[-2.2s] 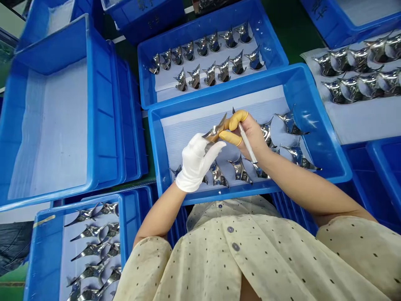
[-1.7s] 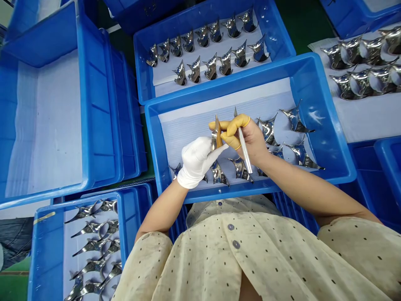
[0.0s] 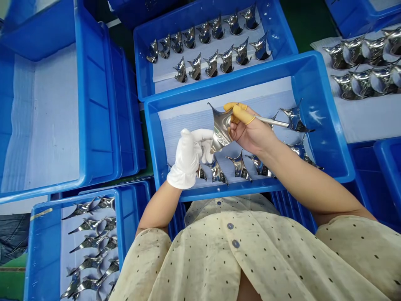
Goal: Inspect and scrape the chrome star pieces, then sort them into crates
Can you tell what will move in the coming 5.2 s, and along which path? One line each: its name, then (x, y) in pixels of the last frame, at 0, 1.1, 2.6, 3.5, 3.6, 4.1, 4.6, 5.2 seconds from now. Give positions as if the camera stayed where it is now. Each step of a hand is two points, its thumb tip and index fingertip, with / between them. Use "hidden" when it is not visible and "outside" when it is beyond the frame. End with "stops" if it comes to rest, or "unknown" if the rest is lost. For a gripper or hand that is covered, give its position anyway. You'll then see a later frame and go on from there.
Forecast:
chrome star piece: (221, 128) (232, 121) (161, 73) (165, 76) stops
chrome star piece: hidden hidden hidden hidden hidden (217, 129) (222, 135) (220, 139)
silver scraper knife: (263, 120) (269, 127) (164, 80) (251, 127) (250, 127) (254, 134) (256, 136) (256, 137)
left hand: (172, 128)/(218, 145) (233, 151)/(230, 134) (153, 101)/(162, 99) (193, 115)/(196, 113) (195, 118)/(198, 117) (221, 136)/(214, 135) (236, 149)/(223, 142) (234, 149)/(220, 137)
right hand: (232, 105)/(226, 108) (237, 108)/(240, 106) (170, 78)/(167, 78) (251, 126)/(248, 124) (248, 125)/(247, 124) (225, 139)/(245, 121) (230, 135)/(244, 122) (227, 135)/(244, 127)

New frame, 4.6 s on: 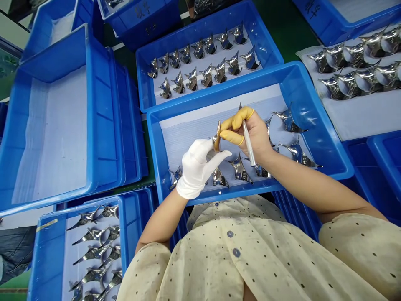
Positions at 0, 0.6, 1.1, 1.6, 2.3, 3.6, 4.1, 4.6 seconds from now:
chrome star piece: (217, 138) (215, 142) (213, 141) (212, 140) (219, 130) (209, 121) (30, 155) (79, 178)
silver scraper knife: (247, 137) (246, 138) (246, 137) (247, 140) (259, 123) (257, 141) (278, 123) (210, 160)
left hand: (231, 151)/(219, 145) (229, 151)/(216, 141) (225, 150)/(215, 140) (207, 137)/(210, 149) (177, 128)/(214, 137) (199, 137)/(204, 131) (25, 153)/outside unknown
right hand: (222, 137)/(237, 125) (219, 137)/(236, 130) (219, 137)/(236, 131) (218, 146)/(224, 125) (232, 111)/(230, 110) (229, 129)/(227, 115) (255, 123)/(255, 115) (194, 162)/(191, 156)

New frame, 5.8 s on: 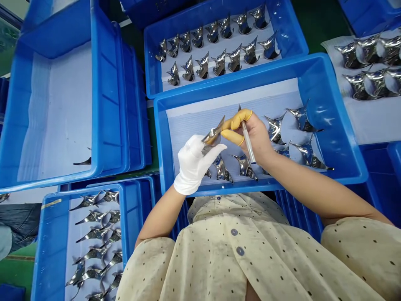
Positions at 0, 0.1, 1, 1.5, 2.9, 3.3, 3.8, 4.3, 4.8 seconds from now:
chrome star piece: (214, 134) (216, 135) (211, 137) (214, 138) (220, 132) (221, 133) (223, 136) (222, 136) (220, 134)
silver scraper knife: (246, 137) (247, 139) (244, 147) (242, 149) (250, 146) (248, 148) (254, 140) (255, 136) (257, 139)
left hand: (226, 144)/(212, 145) (232, 149)/(216, 146) (212, 140)/(213, 142) (212, 138)/(215, 140) (221, 153)/(221, 150) (224, 155)/(221, 159) (230, 158)/(223, 160) (230, 158)/(213, 166) (214, 146)/(216, 144)
right hand: (222, 137)/(234, 130) (222, 137)/(234, 131) (218, 151)/(230, 146) (214, 157)/(216, 142) (220, 151)/(227, 137) (217, 152)/(222, 141) (227, 136)/(232, 128) (228, 128)/(230, 122) (227, 132)/(235, 130)

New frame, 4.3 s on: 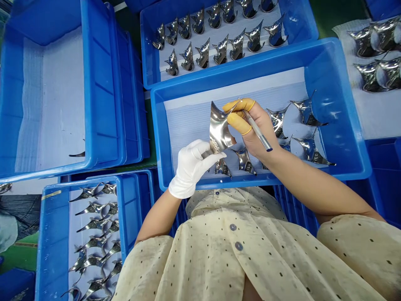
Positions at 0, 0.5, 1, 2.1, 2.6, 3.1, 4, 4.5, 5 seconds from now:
chrome star piece: (220, 128) (218, 126) outside (93, 143) hidden hidden hidden hidden hidden
chrome star piece: (201, 163) (201, 163) (201, 163) (197, 160) (194, 158) (217, 140) (223, 123) (219, 124) (215, 126)
silver scraper knife: (254, 127) (256, 130) (265, 144) (200, 151) (214, 141) (246, 127) (256, 129) (254, 134) (253, 136)
left hand: (228, 151)/(211, 159) (211, 139)/(214, 137) outside (84, 146)/(81, 146) unknown
right hand: (226, 118)/(228, 113) (225, 123)/(234, 121) (232, 132)/(228, 125) (196, 150)/(195, 150) (192, 151)/(204, 141) (217, 129)/(232, 123) (231, 134)/(238, 120) (227, 130)/(235, 123) (225, 135)/(235, 135)

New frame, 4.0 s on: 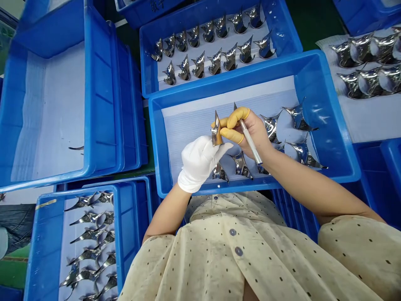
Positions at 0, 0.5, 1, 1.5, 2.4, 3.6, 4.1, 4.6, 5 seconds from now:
chrome star piece: (216, 130) (213, 131) (210, 133) (207, 133) (212, 136) (220, 133) (213, 145) (184, 123) (181, 117)
silver scraper knife: (247, 135) (246, 140) (245, 141) (240, 146) (239, 149) (258, 133) (246, 144) (228, 151) (229, 123)
left hand: (232, 143)/(220, 145) (233, 147)/(217, 147) (218, 141)/(213, 145) (203, 132)/(208, 139) (209, 136)/(213, 143) (221, 149)/(220, 136) (224, 146)/(211, 125) (190, 121)/(194, 117) (203, 131)/(192, 121)
right hand: (224, 140)/(231, 127) (220, 137)/(228, 130) (219, 141)/(228, 141) (216, 145)/(220, 145) (209, 158)/(213, 144) (225, 123)/(229, 120) (214, 133)/(217, 129) (204, 146)/(204, 143) (213, 114)/(209, 121)

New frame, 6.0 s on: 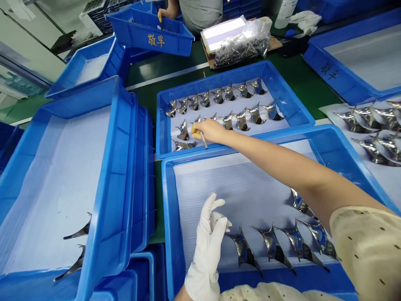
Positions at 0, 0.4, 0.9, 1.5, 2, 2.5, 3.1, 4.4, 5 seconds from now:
chrome star piece: (244, 249) (244, 249) (244, 249) (242, 247) (246, 271) (237, 241) (240, 243) (247, 226) (244, 227)
silver scraper knife: (202, 137) (229, 112) (271, 104) (247, 230) (270, 267) (284, 268) (289, 274) (290, 235) (304, 274)
left hand: (222, 214)/(214, 196) (222, 213)/(213, 196) (224, 214)/(215, 197) (201, 232)/(195, 205) (252, 270)/(241, 248) (252, 259)/(232, 246) (252, 259)/(233, 246) (263, 271)/(244, 249) (256, 256)/(239, 239)
right hand: (195, 136)/(193, 134) (227, 112)/(221, 110) (262, 100)/(269, 99) (242, 240)/(236, 224) (251, 270)/(262, 260) (256, 277)/(266, 237) (259, 282)/(267, 242) (256, 233)/(266, 216) (271, 278)/(273, 232)

